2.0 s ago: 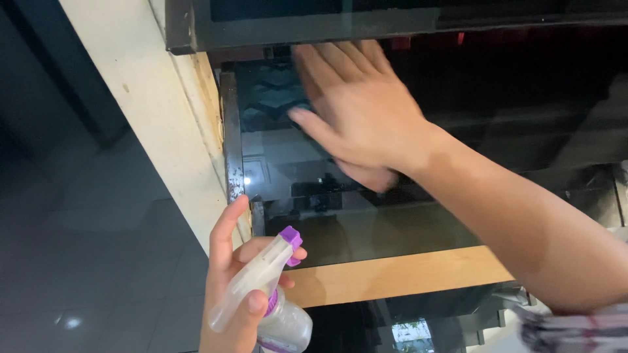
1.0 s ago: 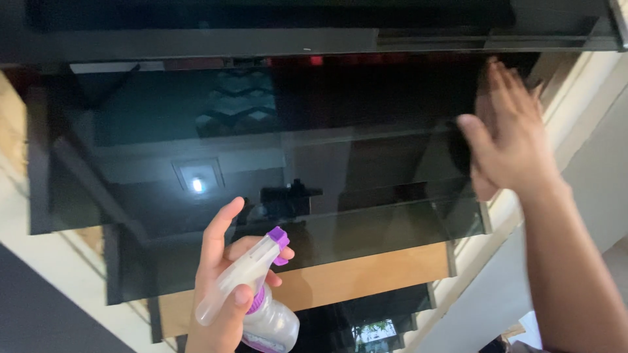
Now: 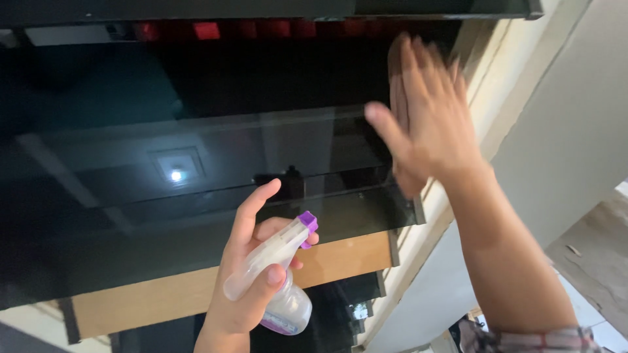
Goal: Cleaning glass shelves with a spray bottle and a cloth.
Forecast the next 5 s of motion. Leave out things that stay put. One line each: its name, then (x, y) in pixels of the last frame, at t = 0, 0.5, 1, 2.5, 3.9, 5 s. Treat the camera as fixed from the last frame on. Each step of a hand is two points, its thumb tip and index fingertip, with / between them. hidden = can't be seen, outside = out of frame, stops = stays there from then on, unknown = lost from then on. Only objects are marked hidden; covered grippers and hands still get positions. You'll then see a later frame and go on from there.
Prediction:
clear spray bottle with purple nozzle: (278, 280) (215, 292) (177, 310) (234, 289) (257, 297) (228, 302)
small brown cloth: (404, 123) (268, 153) (212, 171) (420, 106) (391, 197) hidden
left hand: (279, 260)/(276, 185) (205, 291)/(217, 200) (161, 307)/(177, 214) (245, 262)/(249, 200) (264, 276)/(258, 228) (228, 285)/(207, 229)
right hand: (371, 110)/(413, 41) (227, 188)/(209, 92) (170, 208)/(137, 105) (394, 72)/(428, 21) (383, 202)/(370, 169) (321, 156)/(342, 114)

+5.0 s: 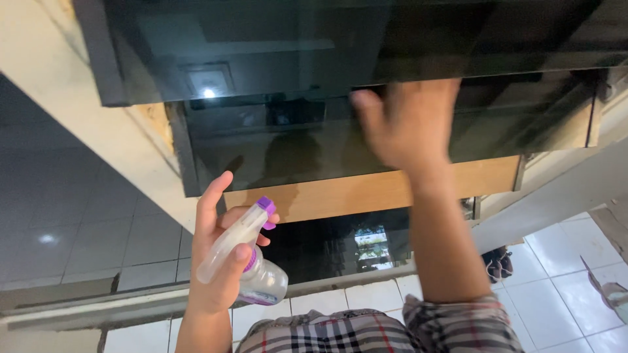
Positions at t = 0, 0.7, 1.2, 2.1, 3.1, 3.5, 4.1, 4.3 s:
clear spray bottle with purple nozzle: (248, 258) (199, 271) (239, 258) (283, 259) (299, 261) (306, 262) (301, 259) (296, 258)
left hand: (249, 243)/(227, 176) (172, 260)/(170, 187) (231, 244)/(229, 175) (282, 239)/(276, 179) (313, 238)/(298, 208) (323, 242)/(310, 212) (318, 237)/(305, 207) (316, 238)/(302, 207)
right hand: (362, 101)/(397, 47) (174, 160)/(189, 103) (346, 152)/(363, 93) (400, 96)/(424, 58) (353, 198)/(364, 172) (320, 195)/(319, 175) (275, 222)/(278, 186) (304, 197)/(306, 183)

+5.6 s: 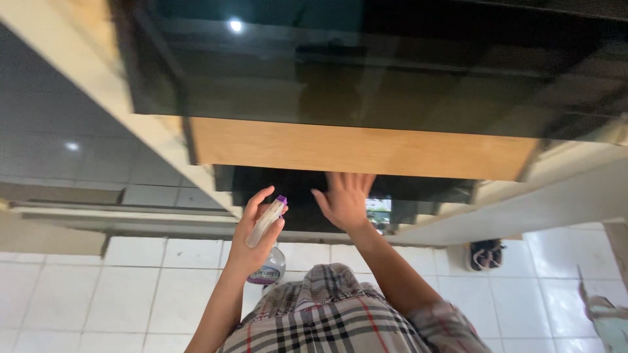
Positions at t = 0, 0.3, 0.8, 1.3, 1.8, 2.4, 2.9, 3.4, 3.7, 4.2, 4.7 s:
clear spray bottle with purple nozzle: (264, 243) (248, 251) (256, 242) (289, 243) (305, 246) (311, 250) (296, 251) (283, 255) (289, 253) (286, 255) (275, 227)
left hand: (282, 221)/(272, 189) (266, 230)/(255, 197) (283, 226)/(280, 190) (317, 231)/(316, 195) (334, 234)/(333, 200) (340, 239)/(337, 203) (322, 237)/(316, 202) (308, 237)/(299, 204) (315, 242)/(304, 206) (315, 246)/(311, 206) (295, 203)/(285, 177)
right hand: (316, 191)/(332, 158) (245, 178)/(255, 166) (328, 192)/(344, 156) (286, 211)/(292, 175) (390, 177)/(411, 157) (374, 164)/(383, 151) (326, 189)/(340, 157) (286, 203)/(284, 167) (264, 183)/(278, 161) (367, 170)/(392, 142) (299, 213)/(304, 180)

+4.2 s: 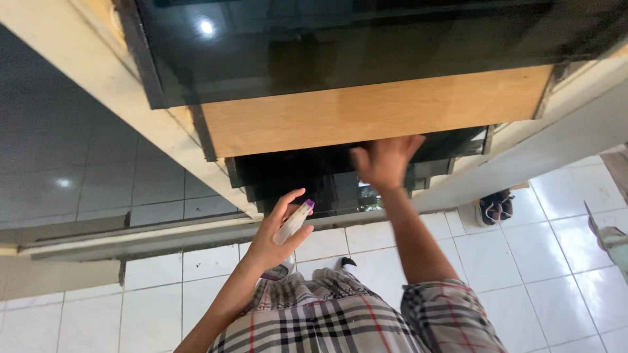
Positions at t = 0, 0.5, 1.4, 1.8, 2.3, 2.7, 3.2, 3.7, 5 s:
clear spray bottle with purple nozzle: (285, 242) (271, 217) (229, 237) (251, 221) (285, 222) (283, 225) (277, 229) (233, 240) (252, 232)
left hand: (312, 229)/(303, 191) (287, 190)/(273, 166) (237, 212)/(216, 191) (268, 201)/(253, 173) (307, 208)/(299, 176) (303, 210)/(293, 178) (296, 211)/(283, 180) (247, 217)/(228, 192) (272, 212)/(260, 182)
right hand: (357, 150)/(378, 117) (295, 201)/(295, 168) (219, 201)/(189, 169) (342, 151)/(347, 136) (297, 196)/(297, 164) (367, 141)/(371, 134) (338, 165)/(364, 135) (256, 185)/(253, 155) (263, 193)/(265, 158)

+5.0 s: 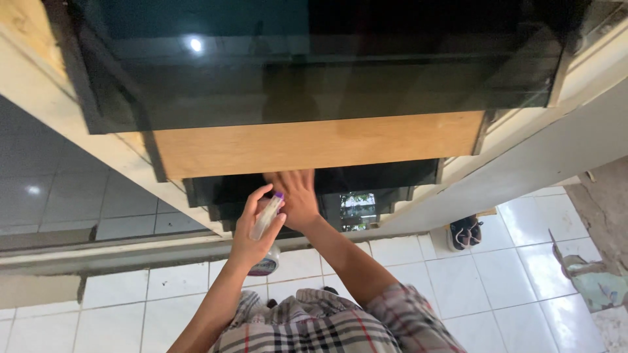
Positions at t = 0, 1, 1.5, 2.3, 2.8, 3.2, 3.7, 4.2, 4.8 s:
clear spray bottle with purple nozzle: (264, 235) (254, 240) (202, 255) (153, 261) (185, 257) (213, 256) (244, 252) (240, 250) (210, 252)
left hand: (284, 216)/(271, 187) (274, 219)/(259, 191) (217, 231)/(198, 204) (171, 236)/(153, 209) (206, 235)/(194, 207) (233, 236)/(223, 207) (267, 232)/(255, 204) (261, 230)/(247, 202) (230, 231)/(213, 204)
right hand: (270, 199)/(273, 164) (332, 155)/(340, 141) (250, 164)/(258, 147) (174, 203)/(182, 176) (276, 211)/(287, 171) (290, 202)/(318, 164) (319, 159)/(325, 144) (321, 160)/(340, 138) (258, 162)/(264, 148)

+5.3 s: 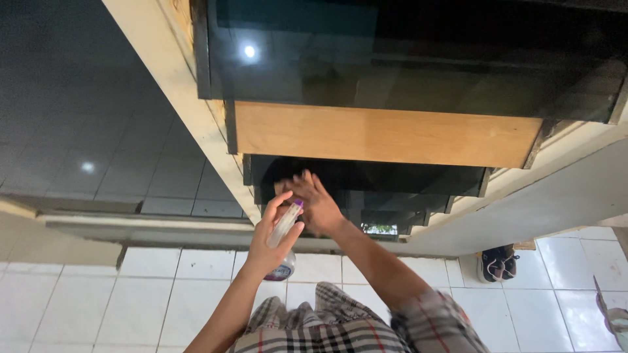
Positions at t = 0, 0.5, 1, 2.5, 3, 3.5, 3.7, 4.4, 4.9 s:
clear spray bottle with purple nozzle: (281, 241) (280, 239) (321, 220) (281, 169) (280, 179) (302, 174) (303, 177) (327, 187) (334, 192)
small brown cloth: (292, 191) (455, 163) (418, 91) (324, 45) (369, 41) (495, 60) (608, 70) (529, 40) (498, 33)
left hand: (301, 226)/(291, 194) (301, 230)/(291, 185) (352, 209)/(344, 146) (299, 143)/(293, 80) (297, 156)/(293, 93) (320, 149)/(320, 88) (324, 155)/(324, 95) (357, 171)/(360, 113) (365, 176)/(367, 116)
right hand: (294, 212)/(283, 192) (472, 152)/(459, 144) (431, 118)/(423, 97) (312, 108)/(312, 47) (345, 96)/(324, 59) (491, 47)/(491, 30) (613, 66)/outside (532, 33)/(535, 4) (498, 39)/outside

